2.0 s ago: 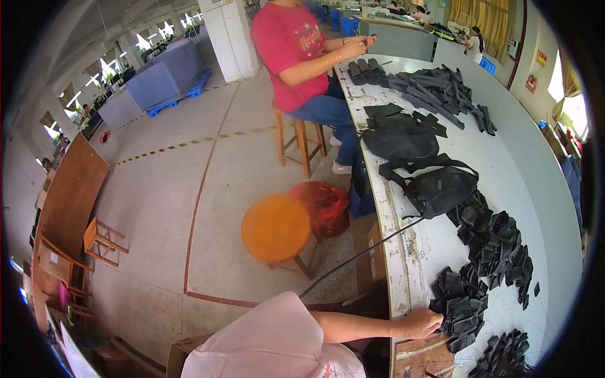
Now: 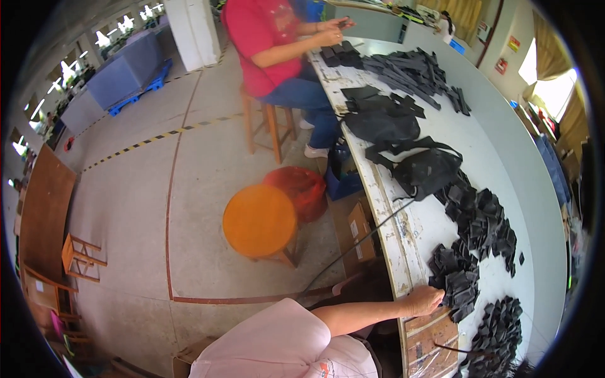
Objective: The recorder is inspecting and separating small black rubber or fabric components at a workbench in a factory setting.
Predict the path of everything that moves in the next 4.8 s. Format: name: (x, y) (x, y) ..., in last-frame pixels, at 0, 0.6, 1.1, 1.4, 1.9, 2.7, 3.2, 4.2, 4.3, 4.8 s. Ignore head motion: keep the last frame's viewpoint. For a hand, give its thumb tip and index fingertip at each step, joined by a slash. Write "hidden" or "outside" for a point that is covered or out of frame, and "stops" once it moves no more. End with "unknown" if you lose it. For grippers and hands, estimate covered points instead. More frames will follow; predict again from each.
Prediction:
black fabric loop: hidden hidden (470, 289) (468, 294) (448, 340) (434, 358) (438, 351) (482, 344) (476, 345) (481, 351)
left hand: (440, 300)/(435, 300) (433, 295)/(431, 295) (465, 308)/(470, 299) (458, 306)/(461, 303) (449, 335)/(453, 329) (433, 355)/(432, 354) (431, 349)/(433, 349) (484, 336)/(489, 335) (480, 332)/(484, 333) (486, 344)/(489, 343)
right hand: (483, 372)/(481, 377) (379, 376)/outside (382, 375)/outside (382, 376)/outside (434, 365)/(438, 364) (439, 359)/(440, 360) (430, 356)/(435, 356) (490, 344)/(481, 346) (488, 343)/(477, 347) (474, 351)/(485, 349)

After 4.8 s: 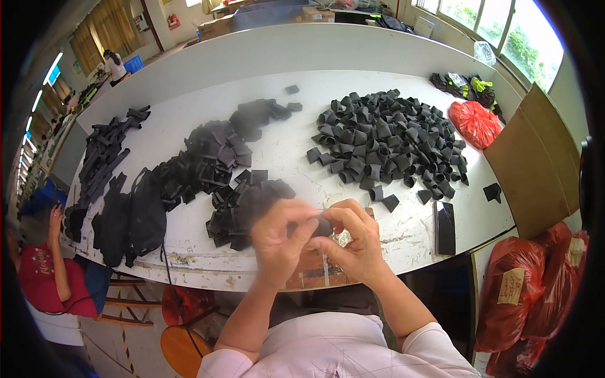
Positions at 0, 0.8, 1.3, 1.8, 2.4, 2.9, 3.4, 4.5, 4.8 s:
black fabric loop: (320, 227) (363, 159) hidden hidden hidden hidden hidden hidden hidden
black fabric loop: hidden hidden (292, 242) (311, 264) (299, 261) (325, 274) (320, 270) (315, 267) (313, 248)
left hand: (309, 221)/(313, 214) (291, 233)/(286, 226) (278, 242)/(276, 241) (299, 264)/(299, 261) (293, 259)/(283, 254) (311, 270)/(314, 266) (312, 268)/(313, 269) (310, 272)/(309, 259) (299, 246)/(303, 233)
right hand: (311, 242)/(324, 217) (363, 183)/(354, 192) (314, 263)/(318, 263) (317, 252)/(315, 258) (325, 260)/(325, 260) (326, 258)/(325, 262) (319, 265)/(323, 261) (322, 262)/(319, 261) (326, 232)/(325, 248)

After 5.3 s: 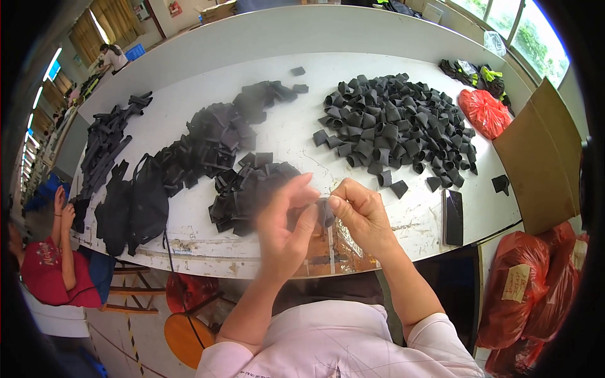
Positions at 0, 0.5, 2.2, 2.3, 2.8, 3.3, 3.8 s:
black fabric loop: hidden hidden (311, 216) (312, 217) (298, 226) (308, 252) (315, 242)
left hand: (314, 205)/(304, 178) (311, 208)/(310, 204) (316, 219)/(307, 208) (318, 220)/(308, 209) (285, 213)/(286, 210) (299, 236)/(299, 233) (306, 240)/(305, 237)
right hand: (327, 197)/(332, 206) (320, 222)/(330, 203) (360, 203)/(348, 214) (358, 211)/(348, 221) (325, 246)/(326, 246) (307, 252)/(312, 241) (322, 239)/(323, 237)

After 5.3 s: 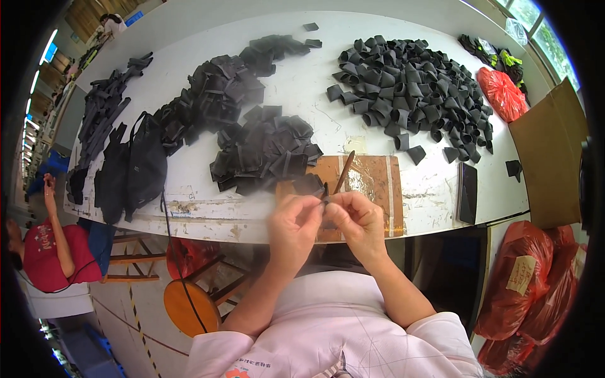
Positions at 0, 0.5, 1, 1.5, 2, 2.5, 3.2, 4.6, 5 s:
black fabric loop: (325, 198) (328, 214) (338, 176) (341, 173) (328, 174) (329, 161) hidden hidden hidden
black fabric loop: (308, 185) (308, 185) hidden hidden hidden hidden (321, 198) (331, 217) (338, 174)
left hand: (318, 206)/(317, 202) (319, 213)/(320, 199) (317, 174)/(333, 155) (346, 163)/(342, 140) (303, 164)/(310, 160) (315, 166)/(326, 168) (309, 206)/(313, 201) (316, 212)/(316, 204) (315, 174)/(329, 155)
right hand: (331, 207)/(331, 206) (335, 206)/(335, 206) (357, 140)/(357, 170) (345, 181)/(358, 154) (343, 179)/(350, 170) (345, 173)/(353, 167) (338, 200)/(339, 212) (340, 208)/(336, 214) (350, 147)/(349, 174)

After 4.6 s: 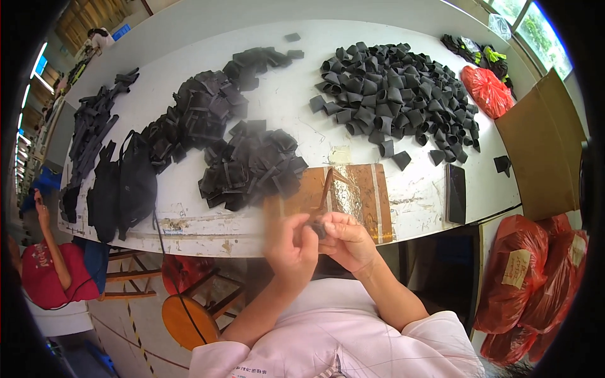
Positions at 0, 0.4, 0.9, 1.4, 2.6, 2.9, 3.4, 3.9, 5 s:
black fabric loop: (318, 230) (320, 190) (332, 185) (309, 179) (321, 189) (326, 184) hidden hidden hidden
left hand: (303, 225)/(302, 218) (297, 192)/(310, 173) (317, 177)/(311, 150) (278, 169)/(285, 169) (326, 189)/(315, 166) (323, 184)/(319, 175) (299, 185)/(288, 175) (269, 210)/(267, 207) (299, 231)/(297, 232)
right hand: (326, 220)/(323, 227) (330, 165)/(331, 190) (343, 177)/(345, 168) (332, 189)/(335, 172) (340, 202)/(340, 186) (325, 198)/(334, 182) (381, 123)/(374, 120) (343, 218)/(340, 215) (313, 249)/(322, 240)

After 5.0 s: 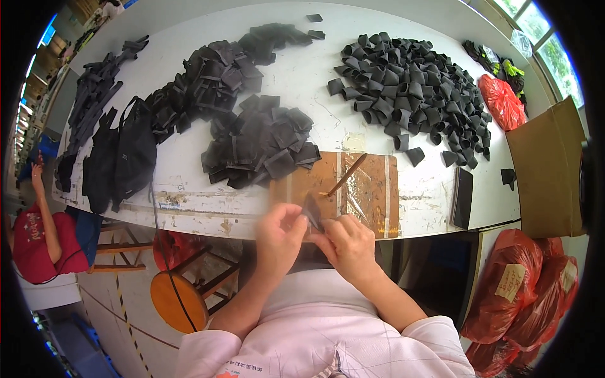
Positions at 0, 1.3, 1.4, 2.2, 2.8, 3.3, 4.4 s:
black fabric loop: (313, 214) (350, 190) (346, 164) (335, 160) (337, 168) (383, 145) hidden
left hand: (307, 216)/(304, 217) (331, 177)/(338, 160) (331, 163)/(341, 147) (304, 138)/(317, 144) (315, 153)/(314, 130) (314, 173)/(308, 150) (332, 208)/(332, 208)
right hand: (319, 236)/(330, 228) (367, 154)/(363, 184) (362, 141)/(361, 171) (336, 182)/(354, 157) (360, 182)/(365, 169) (387, 156)/(382, 173) (359, 212)/(362, 215)

